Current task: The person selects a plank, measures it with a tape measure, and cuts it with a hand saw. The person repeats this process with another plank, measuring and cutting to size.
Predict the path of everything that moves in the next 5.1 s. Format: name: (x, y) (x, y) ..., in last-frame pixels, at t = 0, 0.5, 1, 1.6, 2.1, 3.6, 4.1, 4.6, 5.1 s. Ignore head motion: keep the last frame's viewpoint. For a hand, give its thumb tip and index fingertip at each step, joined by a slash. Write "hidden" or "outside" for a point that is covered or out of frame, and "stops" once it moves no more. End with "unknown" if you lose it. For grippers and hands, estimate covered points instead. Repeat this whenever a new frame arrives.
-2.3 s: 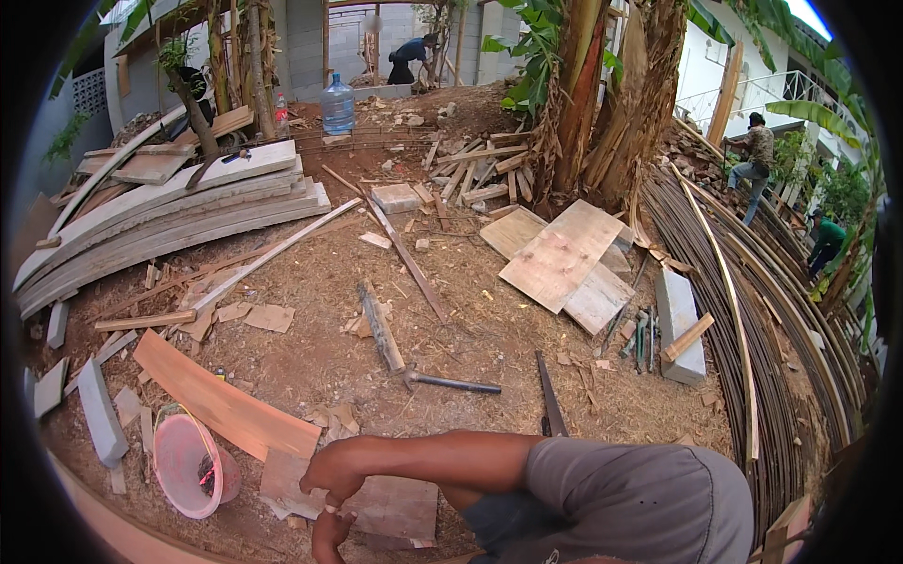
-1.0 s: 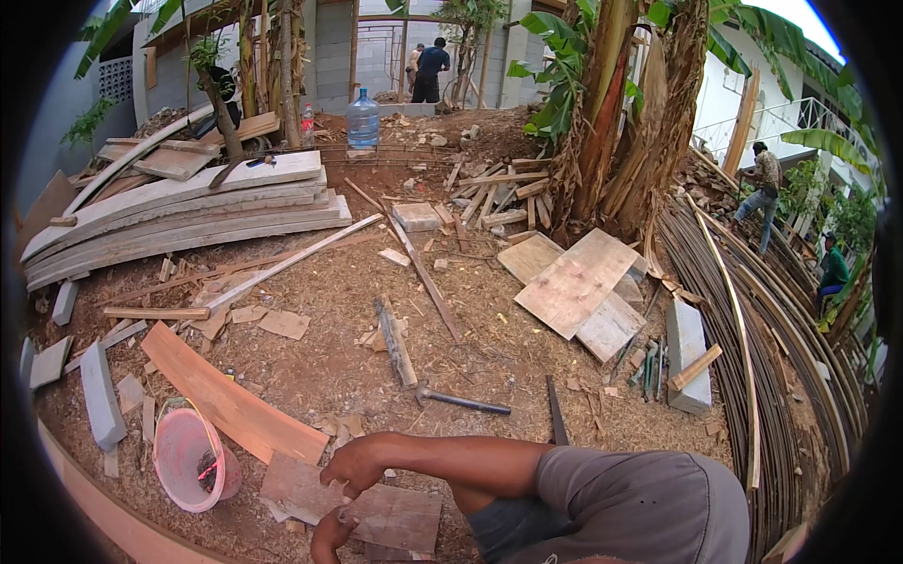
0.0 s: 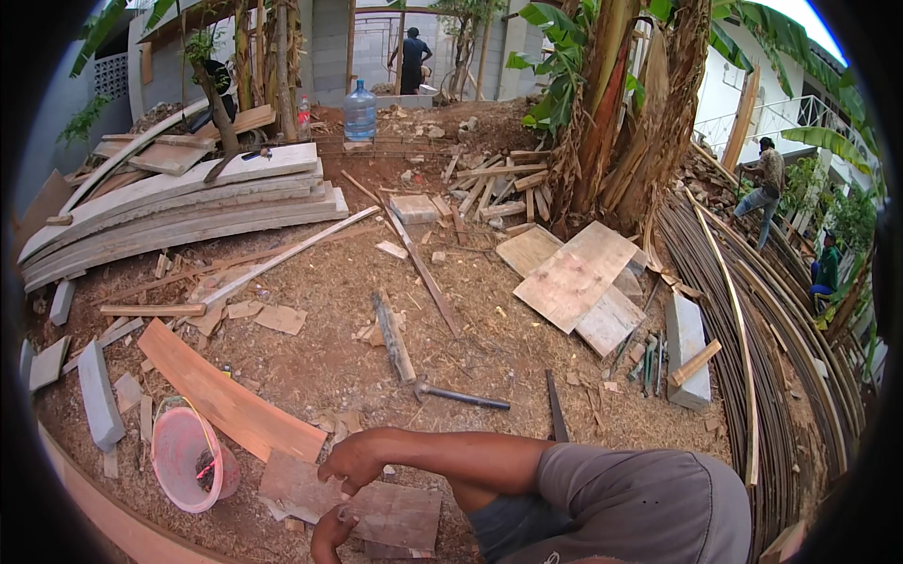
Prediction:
brown plywood panel: (361, 506) (361, 506) (353, 496) (328, 467) (343, 497) (300, 493) stops
pink bucket of nails: (192, 457) (192, 457) (192, 457) (192, 457) (192, 457) (201, 463) (166, 483) (138, 483) (138, 483)
left hand: (358, 521)/(344, 507) (369, 519)/(354, 509) (345, 511)/(334, 516) (332, 506)/(319, 490) (294, 515)/(278, 503) (191, 556)/outside (199, 559)/outside (208, 562)/outside outside
right hand: (352, 497)/(326, 478) (350, 479)/(328, 463) (351, 491)/(330, 474) (304, 404)/(308, 364) (299, 460)/(311, 458) (213, 441)/(227, 435) (186, 472)/(188, 463) (182, 499)/(190, 495) (164, 420)/(164, 409)

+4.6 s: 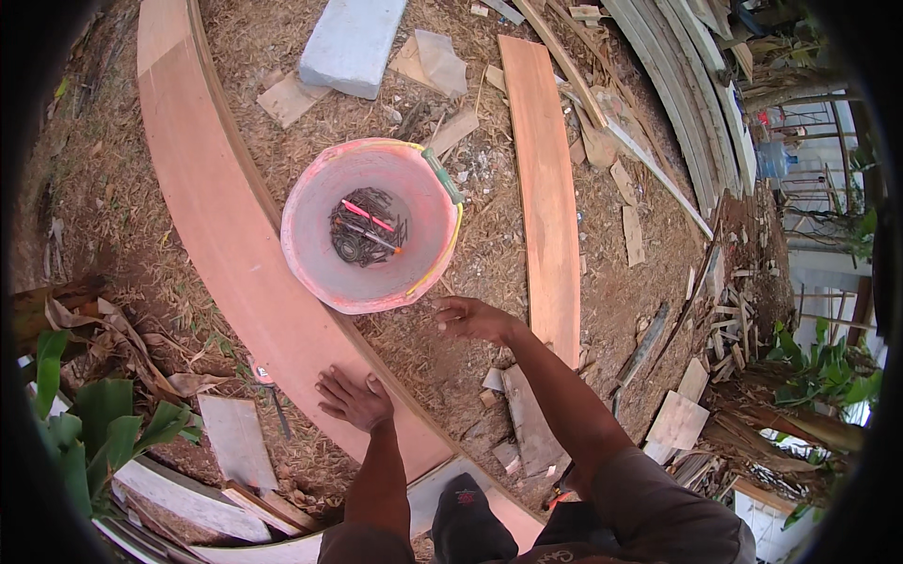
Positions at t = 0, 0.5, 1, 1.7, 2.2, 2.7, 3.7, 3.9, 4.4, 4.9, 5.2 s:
long pale wooden batten: (559, 56) (559, 56) (559, 56) (574, 75) (556, 76) (547, 169) (525, 299) (525, 299) (516, 308) (679, 401) (677, 469)
left hand: (368, 373)/(330, 368) (367, 379)/(327, 375) (355, 389)/(315, 385) (352, 391)/(311, 387) (352, 389)/(311, 386) (354, 384)/(313, 381) (371, 374)/(332, 368) (371, 373)/(334, 366) (361, 361)/(322, 355) (362, 372)/(331, 345) (392, 433)/(366, 406)
right hand: (442, 323)/(436, 301) (471, 167)/(476, 148) (598, 146)/(612, 132) (585, 125)/(604, 124) (568, 139)/(571, 135) (530, 303)/(517, 302) (485, 346)/(529, 331) (488, 346)/(531, 329) (485, 341)/(526, 322) (666, 413)/(686, 391) (648, 489)/(674, 477)

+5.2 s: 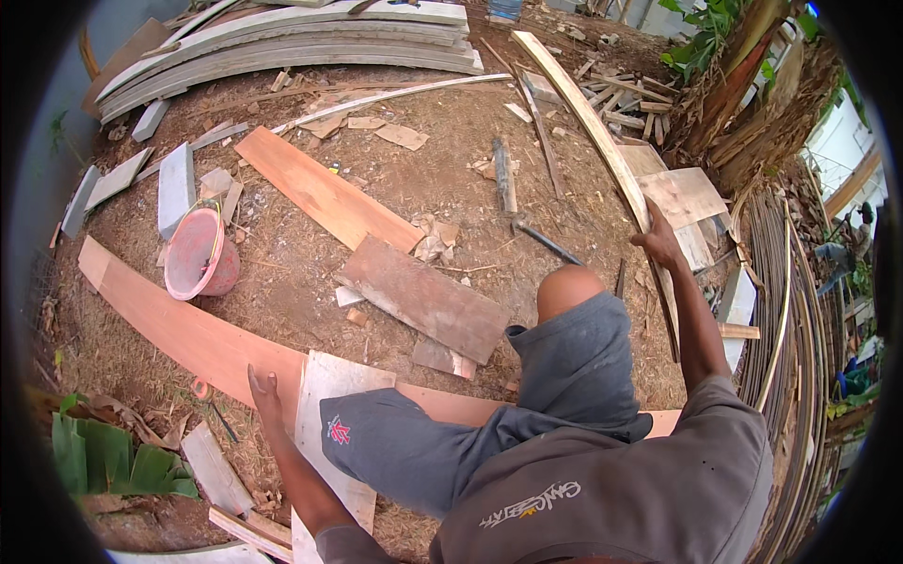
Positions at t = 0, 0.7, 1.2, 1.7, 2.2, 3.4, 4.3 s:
brown plywood panel: (420, 298) (420, 298) (420, 298) (420, 298) (420, 298) (355, 246) (380, 303)
long pale wooden batten: (626, 183) (603, 215) stops
short weathered wooden batten: (505, 175) (505, 175) (511, 174) (429, 205) (360, 277) (286, 402) (307, 405)
left hand: (272, 374)/(250, 366) (278, 520)/(278, 520) (291, 493)/(262, 486) (425, 331)/(397, 283) (384, 354)/(340, 326) (287, 407)/(262, 389) (348, 429)/(294, 398)
right hand: (631, 237)/(643, 194) (546, 250)/(561, 231) (522, 194)/(517, 191) (535, 173)/(505, 191) (400, 207)/(400, 219) (423, 203)/(416, 206) (443, 238)/(442, 238)

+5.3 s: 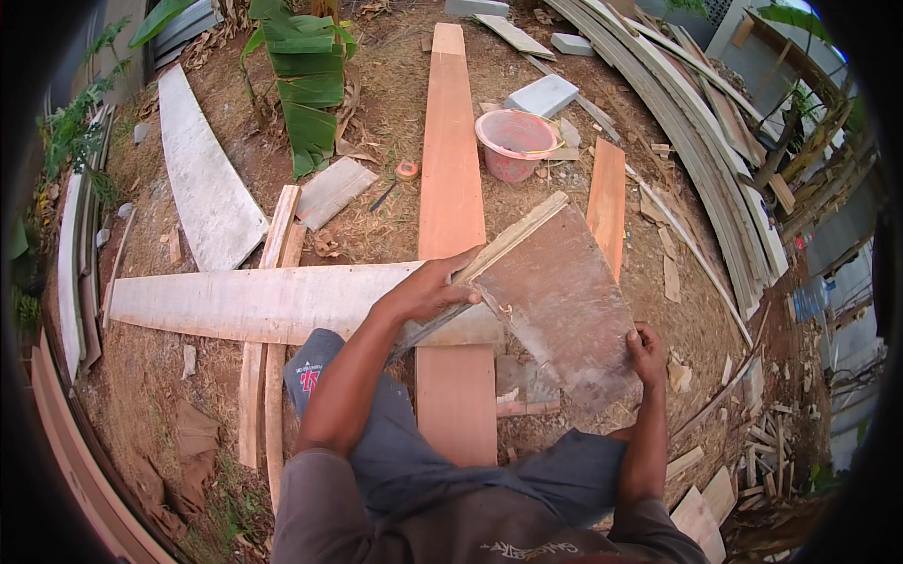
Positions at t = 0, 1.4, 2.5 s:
brown plywood panel: (557, 303) (554, 320) (608, 339)
short weathered wooden batten: (477, 271) (460, 284) (495, 307)
left hand: (478, 300)/(485, 247) (458, 282)/(474, 272) (491, 308)/(494, 293)
right hand: (630, 333)/(625, 333) (622, 335)/(619, 335) (640, 327)/(644, 326)

